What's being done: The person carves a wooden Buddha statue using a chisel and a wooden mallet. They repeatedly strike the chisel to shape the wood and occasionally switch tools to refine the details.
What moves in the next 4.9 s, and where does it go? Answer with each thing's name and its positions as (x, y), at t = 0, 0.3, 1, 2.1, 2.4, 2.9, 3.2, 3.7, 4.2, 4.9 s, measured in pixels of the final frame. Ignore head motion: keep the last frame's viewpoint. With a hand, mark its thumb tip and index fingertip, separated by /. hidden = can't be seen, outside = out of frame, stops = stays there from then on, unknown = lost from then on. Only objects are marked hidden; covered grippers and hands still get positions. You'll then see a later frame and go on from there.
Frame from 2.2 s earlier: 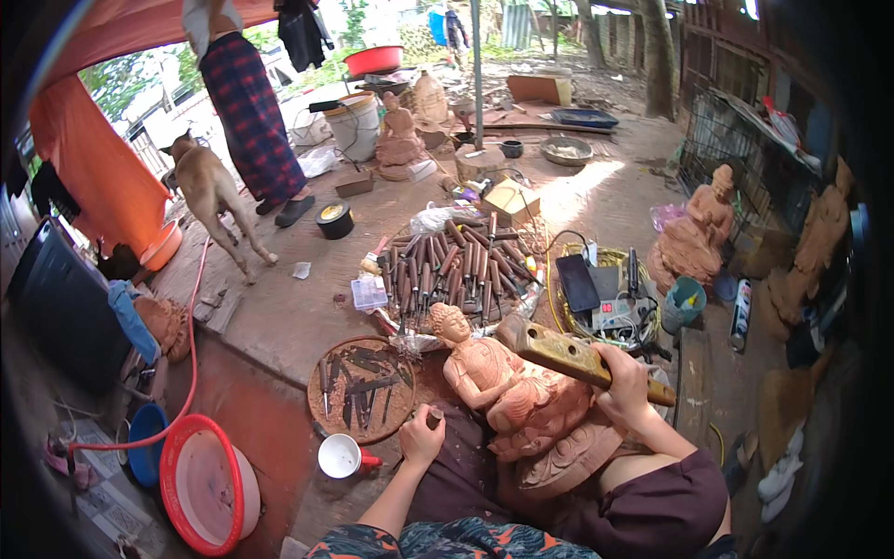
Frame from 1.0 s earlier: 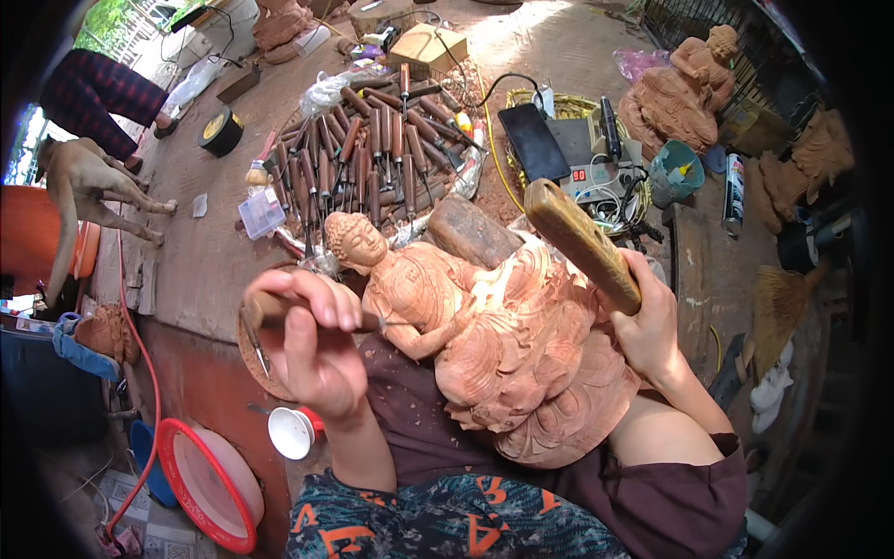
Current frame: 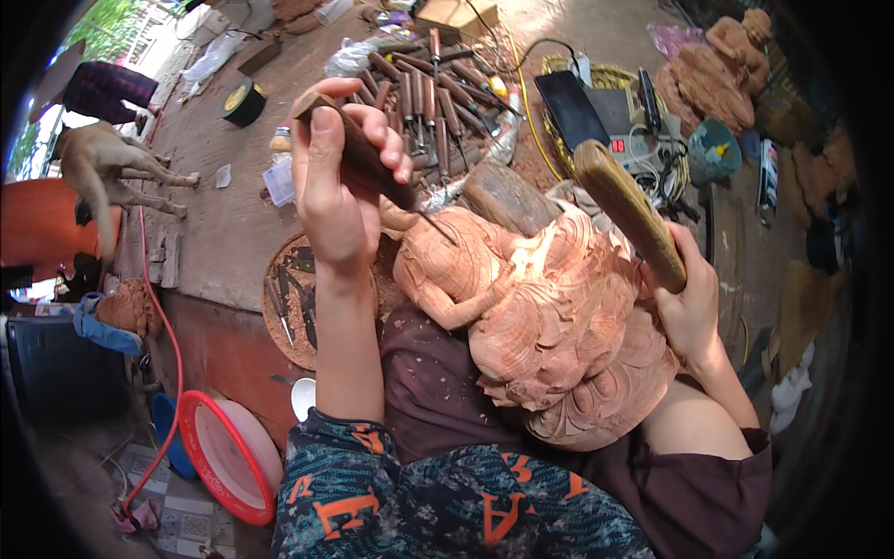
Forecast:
wooden-handled chisel: (374, 168) (408, 179) (419, 151) (483, 170) (486, 177) (489, 182) (491, 192) (495, 201) (493, 212) (489, 227)
flat wooden mallet: (631, 217) (635, 221) (637, 197) (674, 191) (697, 193) (693, 197) (662, 139) (684, 180) (693, 196) (717, 190)
left hand: (309, 109)/(360, 81) (355, 110)/(383, 93) (388, 72)/(402, 67) (508, 86)/(503, 96) (518, 91)/(514, 100) (526, 96)/(520, 107) (535, 97)/(528, 108) (545, 101)/(537, 113) (556, 109)/(546, 119) (566, 121)/(560, 123)
right hand: (657, 265)/(662, 227) (659, 268)/(665, 228) (654, 263)/(654, 219) (597, 128)/(591, 84) (619, 129)/(614, 89) (634, 147)/(626, 113) (647, 146)/(617, 103) (650, 187)/(620, 128) (657, 168)/(645, 114) (689, 165)/(690, 143)

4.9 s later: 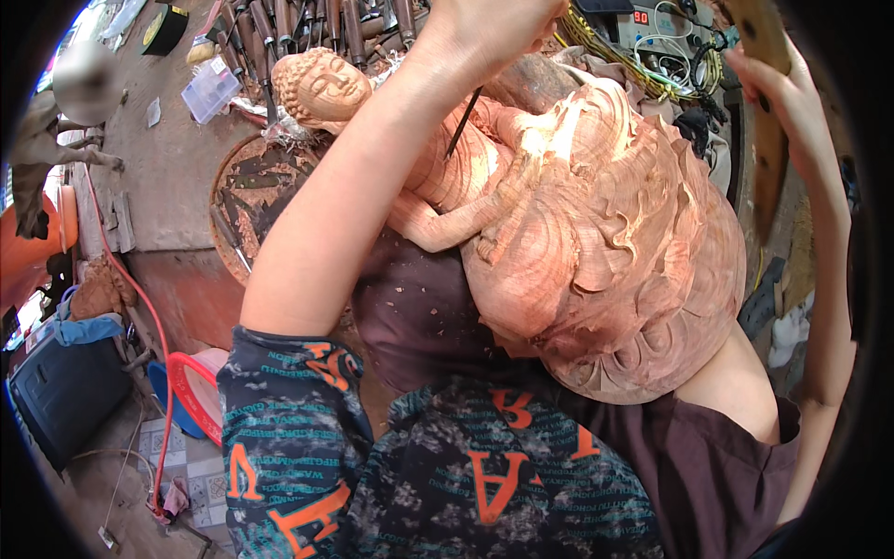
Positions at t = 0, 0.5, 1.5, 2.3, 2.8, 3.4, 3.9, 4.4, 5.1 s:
wooden-handled chisel: (474, 101) (454, 149) (573, 3) (603, 20) (618, 44) (541, 150) (553, 123) (549, 120) (555, 149)
flat wooden mallet: (765, 105) (766, 77) (746, 62) (741, 62) (808, 124) (783, 70) (802, 101) (817, 119) (797, 119)
left hand: outside outside (643, 8)/outside (672, 40)/(634, 6) (681, 81)/(643, 40) (755, 172)/(722, 91) (706, 113)/(661, 57) (705, 100)/(653, 53) (707, 157)/(665, 93)
right hand: (735, 65)/(734, 41) (738, 82)/(742, 66) (746, 113)/(747, 59) (746, 131)/(762, 71) (753, 144)/(760, 88) (747, 148)/(758, 114) (762, 170)/(771, 108) (761, 172)/(781, 120) (761, 183)/(787, 128)

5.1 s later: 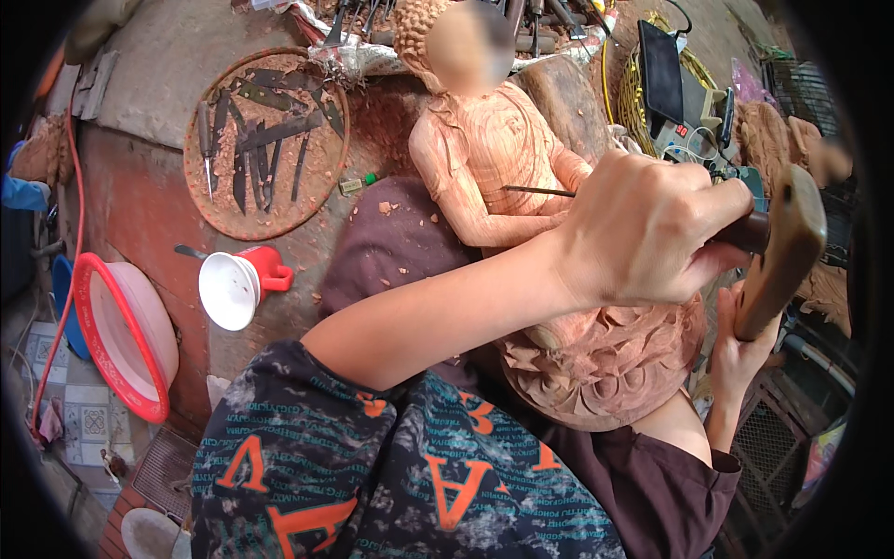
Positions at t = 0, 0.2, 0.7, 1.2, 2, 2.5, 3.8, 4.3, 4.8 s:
wooden-handled chisel: (629, 207) (628, 215) (625, 215) (632, 224) (634, 254) (636, 281) (647, 278) (635, 285) (629, 291)
flat wooden mallet: (778, 259) (793, 302) (798, 321) (802, 315) (766, 331) (815, 372) (798, 382) (793, 378) (748, 393)
left hand: (726, 259)/(724, 212) (722, 274)/(727, 222) (726, 281)/(719, 236) (728, 295)/(722, 245) (700, 329)/(725, 281) (696, 378)/(715, 337) (698, 348)/(725, 309) (681, 358)/(737, 321) (668, 376)/(720, 339)
right hand: (732, 290)/(767, 261) (737, 297)/(762, 273) (748, 299)/(779, 275) (747, 304)/(774, 283) (745, 308)/(763, 297) (762, 318)/(801, 300) (750, 323)/(781, 310) (772, 324)/(788, 327) (751, 326)/(764, 320)

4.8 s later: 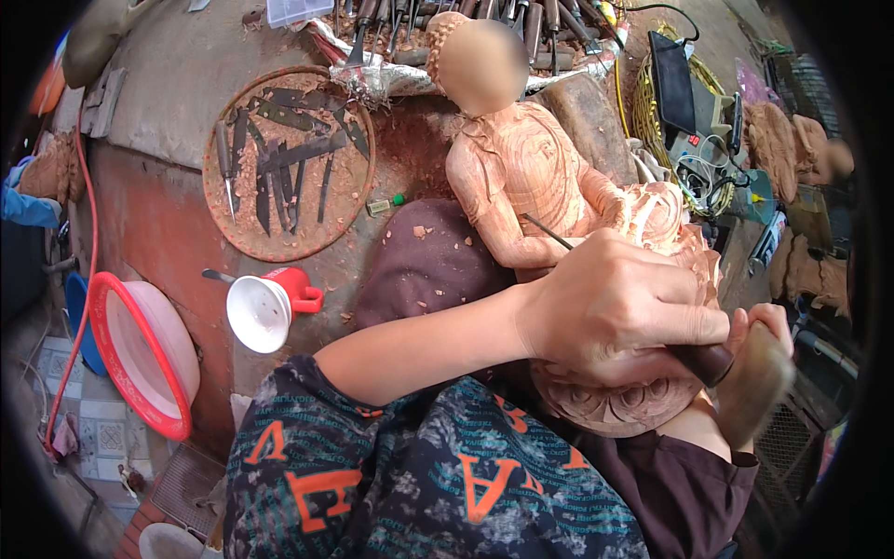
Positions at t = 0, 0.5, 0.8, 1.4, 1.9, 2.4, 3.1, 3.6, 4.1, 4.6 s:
wooden-handled chisel: (629, 293) (626, 293) (658, 312) (534, 49) (596, 82) (645, 160) (647, 301) (598, 277) (606, 292) (586, 297)
flat wooden mallet: (753, 384) (734, 374) (749, 359) (724, 244) (727, 242) (725, 243) (746, 273) (800, 413) (795, 450) (743, 462)
left hand: (671, 373)/(718, 334) (659, 362)/(711, 322) (665, 347)/(708, 304) outside (612, 60)/(609, 34) (672, 181)/(659, 153) (668, 359)/(680, 282) (688, 357)/(724, 310) (673, 383)/(714, 351) (662, 390)/(701, 369)
right hand: (752, 318)/(765, 312) (743, 316)/(753, 313) (737, 313)/(758, 305) (714, 287)/(738, 252) (709, 286)/(734, 251) (705, 286)/(731, 252) (707, 300)/(737, 271) (760, 336)/(805, 309) (771, 345)/(824, 323) (769, 346)/(805, 343)

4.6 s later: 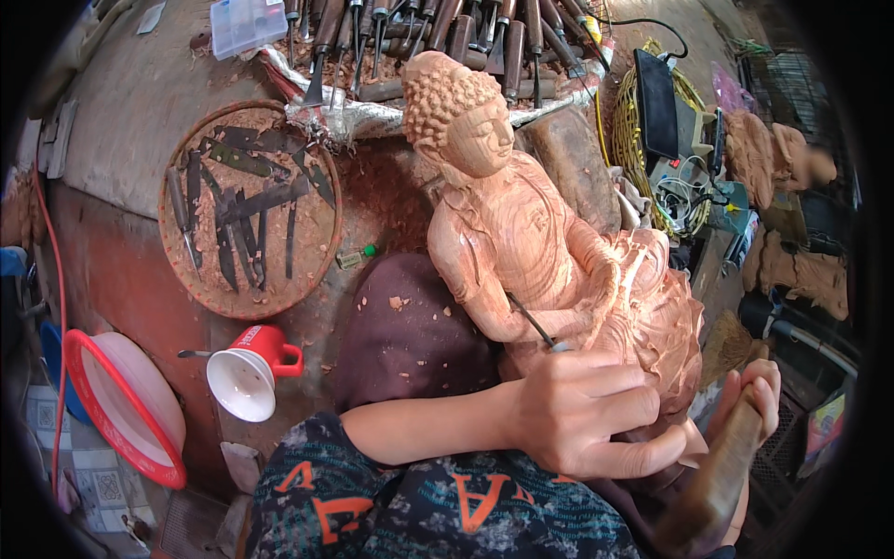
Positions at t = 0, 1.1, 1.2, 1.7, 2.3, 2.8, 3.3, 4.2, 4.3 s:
wooden-handled chisel: (580, 366) (651, 333) (651, 325) (642, 340) (646, 354) (622, 357) (641, 386) (523, 443) (523, 443)
flat wooden mallet: (715, 475) (816, 415) (824, 416) (795, 409) (812, 410) (798, 435) (757, 315) (691, 253) (690, 253)
left hand: (644, 438)/(677, 430) (729, 378)/(757, 305) (733, 365)/(757, 291) (727, 386)/(752, 320) (721, 398)/(761, 325) (687, 401)/(736, 330) (686, 441)/(721, 410) (531, 466)/(553, 431) (530, 467)/(553, 431)
right hand: (738, 375)/(770, 384) (763, 390)/(802, 340) (767, 388)/(813, 339) (747, 381)/(803, 335) (728, 377)/(782, 332) (720, 374)/(767, 329) (703, 339)/(733, 310) (681, 311)/(706, 273) (681, 311)/(705, 272)

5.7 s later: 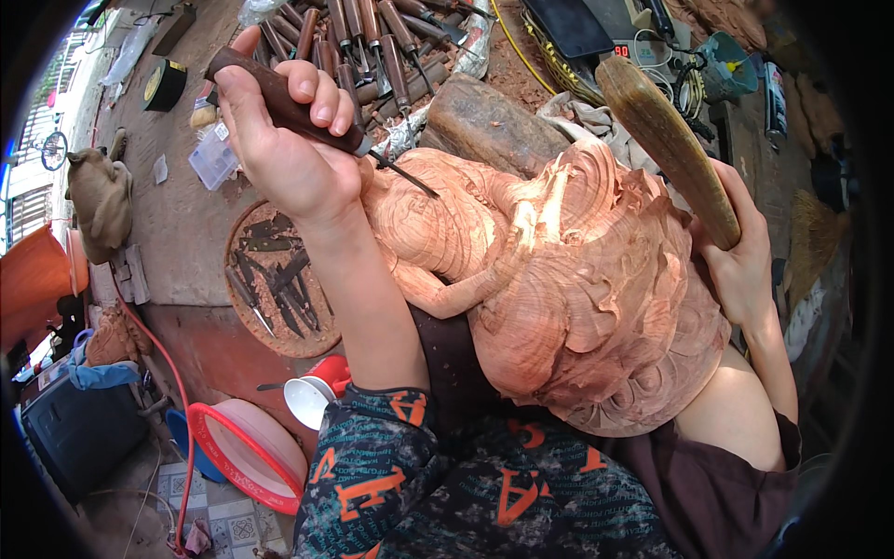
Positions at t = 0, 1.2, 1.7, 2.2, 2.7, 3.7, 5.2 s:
wooden-handled chisel: (319, 123) (353, 117) (362, 109) (370, 113) (370, 119) (362, 116) (434, 137)
flat wooden mallet: (672, 148) hidden hidden hidden (291, 9) hidden hidden
left hand: (214, 77)/(261, 29) (268, 43)/(307, 32) (288, 32)/(327, 24) (298, 25)/(342, 16) (293, 32)/(337, 18) (290, 26)/(344, 5) (396, 2)/(424, 8)
right hand: (697, 224)/(698, 163) (544, 60)/(537, 5) (555, 56)/(548, 2) (567, 56)/(561, 2) (586, 58)/(579, 5) (598, 53)/(591, 4) unknown

